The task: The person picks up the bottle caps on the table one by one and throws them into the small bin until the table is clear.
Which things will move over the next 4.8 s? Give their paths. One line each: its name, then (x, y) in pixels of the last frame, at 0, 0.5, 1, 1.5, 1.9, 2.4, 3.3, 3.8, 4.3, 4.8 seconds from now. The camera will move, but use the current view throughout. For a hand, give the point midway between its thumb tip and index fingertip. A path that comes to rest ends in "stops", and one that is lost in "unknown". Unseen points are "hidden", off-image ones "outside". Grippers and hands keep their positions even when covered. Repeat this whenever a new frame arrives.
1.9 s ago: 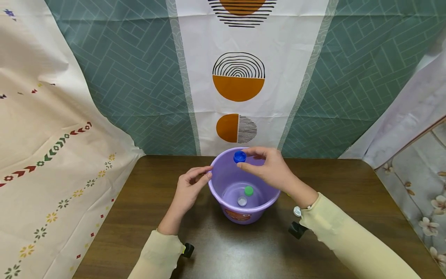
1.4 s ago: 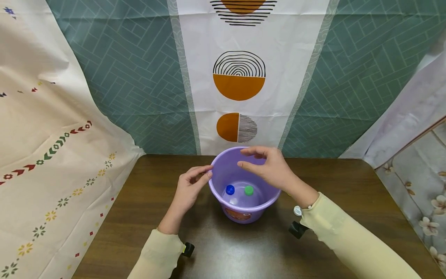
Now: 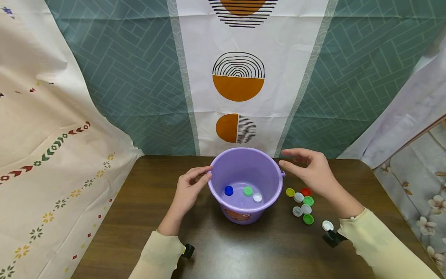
white bottle cap: (328, 226) (328, 226) (328, 226) (328, 226) (328, 226) (327, 226) (322, 214) (321, 196) (314, 174) (304, 164)
right hand: (281, 159) (308, 181) (322, 205) (327, 222) (325, 228) (322, 228) (319, 217) (319, 198) (312, 177) (302, 167)

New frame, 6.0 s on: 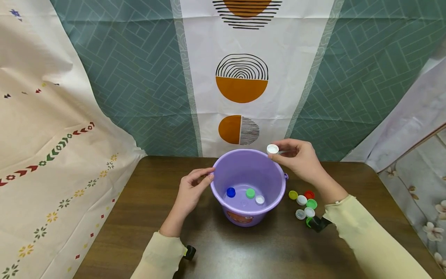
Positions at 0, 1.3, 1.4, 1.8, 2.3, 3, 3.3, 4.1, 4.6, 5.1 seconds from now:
white bottle cap: (272, 149) (250, 155) (249, 155) (250, 204) stops
right hand: (270, 151) (246, 157) (246, 157) (246, 158) (250, 156) (279, 154) (294, 157) (312, 170) (317, 181) (317, 191)

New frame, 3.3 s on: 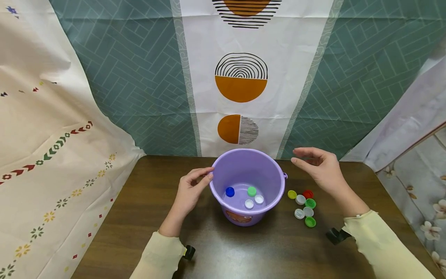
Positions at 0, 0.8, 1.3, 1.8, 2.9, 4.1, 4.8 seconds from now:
red bottle cap: (308, 195) (308, 195) (308, 195) (308, 195) (306, 192) (302, 191) (303, 186)
right hand: (293, 156) (311, 170) (316, 180) (315, 190) (307, 197) (300, 194) (303, 189)

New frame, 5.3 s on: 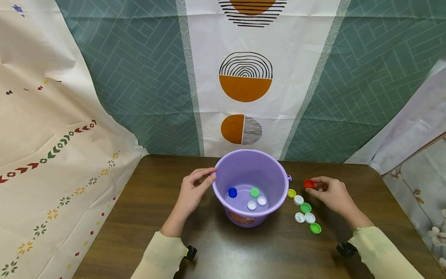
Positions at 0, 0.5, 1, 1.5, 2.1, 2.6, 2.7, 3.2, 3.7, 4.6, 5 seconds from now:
red bottle cap: (309, 184) (309, 178) (304, 170) (292, 161) (276, 155) (263, 152) (260, 152) (250, 156) (245, 158) (263, 208) (263, 208)
right hand: (307, 187) (308, 181) (303, 173) (290, 164) (275, 157) (261, 156) (258, 156) (247, 160) (243, 162) (244, 160) (252, 158)

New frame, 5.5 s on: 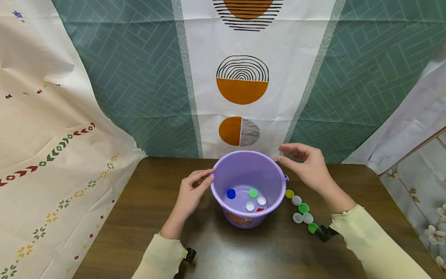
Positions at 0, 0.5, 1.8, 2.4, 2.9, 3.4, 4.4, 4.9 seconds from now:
yellow bottle cap: (289, 194) (289, 194) (289, 194) (291, 194) (291, 193) (291, 193) (299, 172) (298, 165)
right hand: (277, 153) (301, 162) (288, 193) (288, 194) (288, 195) (289, 195) (297, 174) (295, 167)

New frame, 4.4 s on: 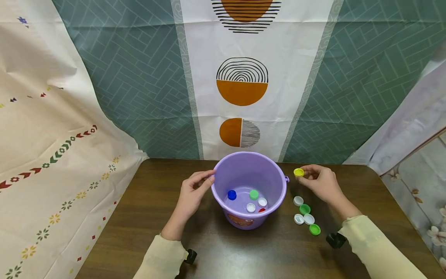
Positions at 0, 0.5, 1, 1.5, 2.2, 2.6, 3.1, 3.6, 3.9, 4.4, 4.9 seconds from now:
yellow bottle cap: (298, 172) (297, 165) (294, 160) (287, 159) (277, 160) (265, 165) (250, 169) (244, 172) (243, 174) hidden hidden
right hand: (297, 174) (296, 167) (292, 162) (286, 161) (275, 163) (263, 168) (249, 173) (242, 175) (242, 174) (245, 172) (266, 166)

